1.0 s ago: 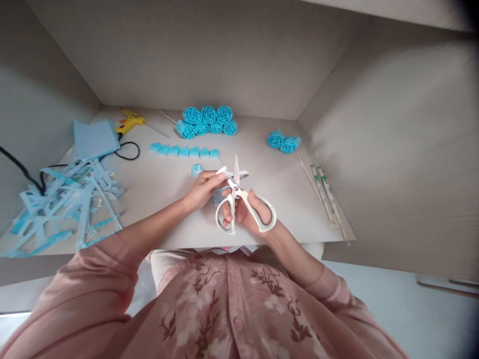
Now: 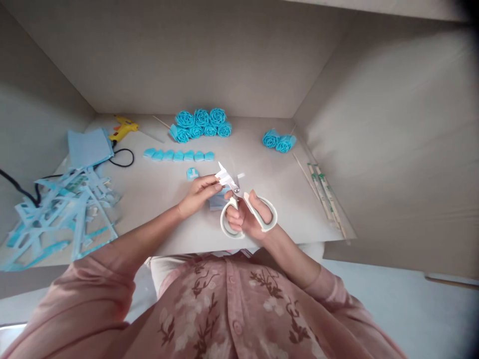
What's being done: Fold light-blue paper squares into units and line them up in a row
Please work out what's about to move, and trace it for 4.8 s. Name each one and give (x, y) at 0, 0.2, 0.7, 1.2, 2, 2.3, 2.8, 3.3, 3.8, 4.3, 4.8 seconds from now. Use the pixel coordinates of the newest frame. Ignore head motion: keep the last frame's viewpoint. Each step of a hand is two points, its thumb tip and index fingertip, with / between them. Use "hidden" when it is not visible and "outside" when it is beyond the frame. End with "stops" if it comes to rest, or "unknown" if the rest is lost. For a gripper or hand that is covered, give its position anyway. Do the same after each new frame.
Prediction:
white-handled scissors: (241, 199) (238, 204) (301, 216) (302, 231) (263, 199) (263, 200) (263, 200) (263, 200) (263, 200) (264, 196) (260, 196)
thin tape roll: (213, 181) (213, 182) (235, 178) (267, 178) (267, 178) (267, 178) (266, 178) (288, 190) stops
right hand: (252, 189)/(231, 200) (243, 199)/(220, 208) (303, 218)/(284, 205) (308, 232)/(291, 220) (271, 192)/(270, 196) (273, 194)/(270, 194) (278, 177)/(273, 171) (273, 199)/(274, 188) (279, 200)/(276, 192) (276, 198)/(277, 200) (282, 192)/(279, 195)

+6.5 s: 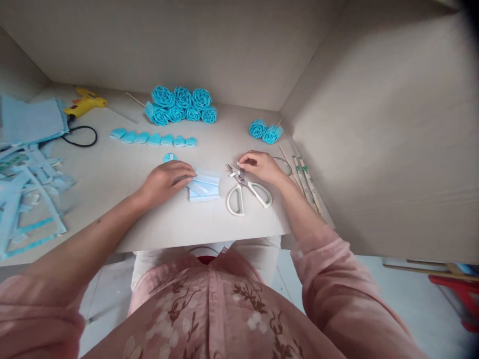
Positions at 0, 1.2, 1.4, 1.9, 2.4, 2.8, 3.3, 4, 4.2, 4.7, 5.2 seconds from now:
light-blue paper square: hidden (205, 181) (205, 181) (202, 176) (201, 154) (190, 149) (195, 159) (198, 157) (200, 160) (207, 152) (204, 155)
left hand: (191, 178)/(196, 179) (191, 176)/(195, 176) (189, 172)/(194, 172) (183, 168)/(190, 166) (208, 154)/(206, 157) (197, 148)/(197, 157) (206, 160)/(202, 164) (204, 166)/(205, 147) (202, 168)/(206, 147) (206, 162)/(206, 144) (205, 161)/(199, 171)
right hand: (240, 165)/(239, 166) (249, 155)/(244, 152) (240, 154)/(235, 154) (212, 169)/(212, 171) (215, 149)/(209, 137) (213, 159)/(209, 151) (215, 158)/(215, 160) (214, 157)/(212, 147) (207, 165)/(209, 138) stops

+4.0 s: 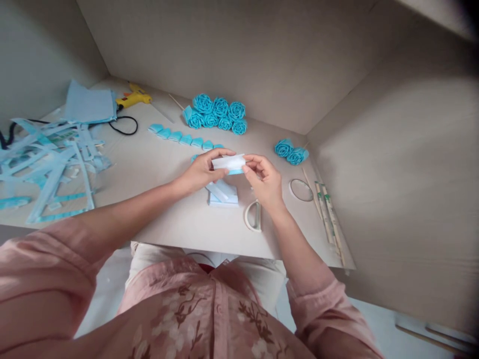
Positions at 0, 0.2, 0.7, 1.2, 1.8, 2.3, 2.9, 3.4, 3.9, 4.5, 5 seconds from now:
light-blue paper square: (229, 165) (231, 167) (240, 162) (236, 164) (235, 167) (236, 168) (233, 163) stops
left hand: (232, 174)/(234, 156) (229, 175)/(236, 156) (238, 171)/(237, 154) (235, 170)/(225, 178) (236, 170)/(224, 178) (236, 171)/(221, 181) (232, 162)/(225, 171) (235, 163)/(223, 174) (235, 164)/(225, 173) stops
right hand: (243, 168)/(242, 157) (235, 173)/(241, 148) (235, 173)/(241, 148) (233, 175)/(238, 150) (235, 173)/(238, 152) (231, 178)/(237, 151) (236, 180)/(230, 162) (234, 174)/(232, 175) (236, 173)/(236, 171) (234, 175)/(232, 177) (238, 171)/(238, 171)

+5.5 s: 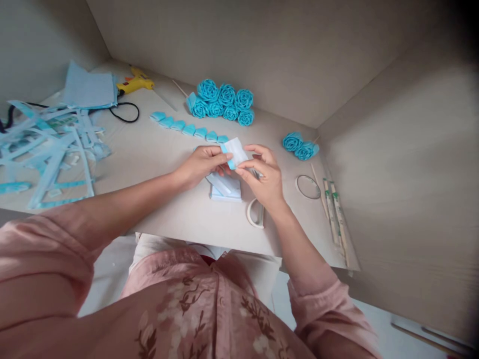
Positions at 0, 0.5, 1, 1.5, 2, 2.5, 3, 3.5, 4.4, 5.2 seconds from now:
light-blue paper square: (234, 153) (235, 153) (238, 154) (238, 155) (246, 156) (241, 161) (240, 170) (236, 171) (233, 170) (243, 163)
left hand: (239, 157)/(230, 164) (240, 163)/(234, 161) (241, 162)/(238, 153) (240, 160)/(226, 164) (243, 161)/(236, 168) (240, 160)/(232, 165) (242, 167)/(234, 172) (242, 163)/(234, 169) (236, 160)/(231, 163) (243, 165)/(233, 170)
right hand: (237, 169)/(236, 171) (241, 165)/(241, 166) (241, 164)/(245, 152) (237, 166)/(244, 144) (240, 163)/(246, 143) (237, 165)/(242, 147) (241, 163)/(244, 162) (246, 168)/(239, 167) (241, 162)/(237, 171) (241, 165)/(247, 176)

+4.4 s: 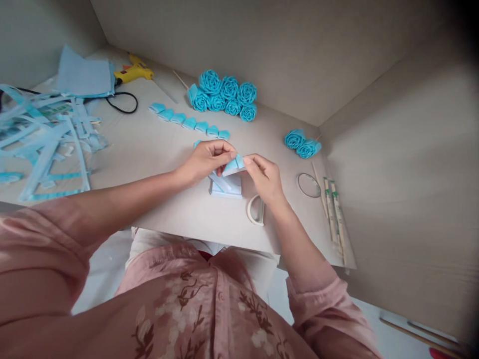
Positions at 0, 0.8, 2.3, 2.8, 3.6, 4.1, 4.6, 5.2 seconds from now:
light-blue paper square: (234, 166) (245, 159) (243, 162) (240, 154) (241, 153) (241, 164) stops
left hand: (239, 156)/(233, 159) (245, 161)/(235, 165) (243, 165)/(231, 170) (242, 157)/(228, 163) (245, 161)/(229, 166) (243, 173)/(230, 174) (246, 171)/(233, 172) (247, 167)/(233, 168)
right hand: (244, 158)/(239, 167) (243, 161)/(249, 172) (241, 162)/(241, 151) (247, 163)/(244, 150) (241, 160)/(245, 152) (239, 164)/(239, 156) (248, 164)/(236, 160) (248, 161)/(237, 154)

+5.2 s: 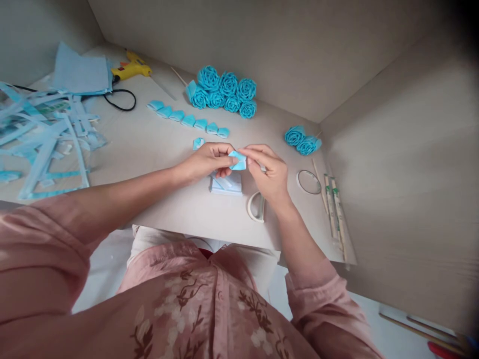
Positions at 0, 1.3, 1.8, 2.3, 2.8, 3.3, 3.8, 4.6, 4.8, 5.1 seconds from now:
left hand: (246, 163)/(233, 165) (239, 159)/(229, 161) (237, 158)/(228, 162) (241, 168)/(233, 171) (241, 169)/(233, 172) (244, 168)/(235, 169) (242, 168)/(232, 170) (241, 165)/(228, 166) (240, 155)/(231, 161) (242, 165)/(231, 166)
right hand: (248, 157)/(237, 151) (281, 160)/(278, 156) (268, 176)/(266, 177) (282, 172)/(276, 171) (255, 168)/(244, 166) (248, 170)/(236, 169) (247, 160)/(237, 140) (241, 163)/(240, 143) stops

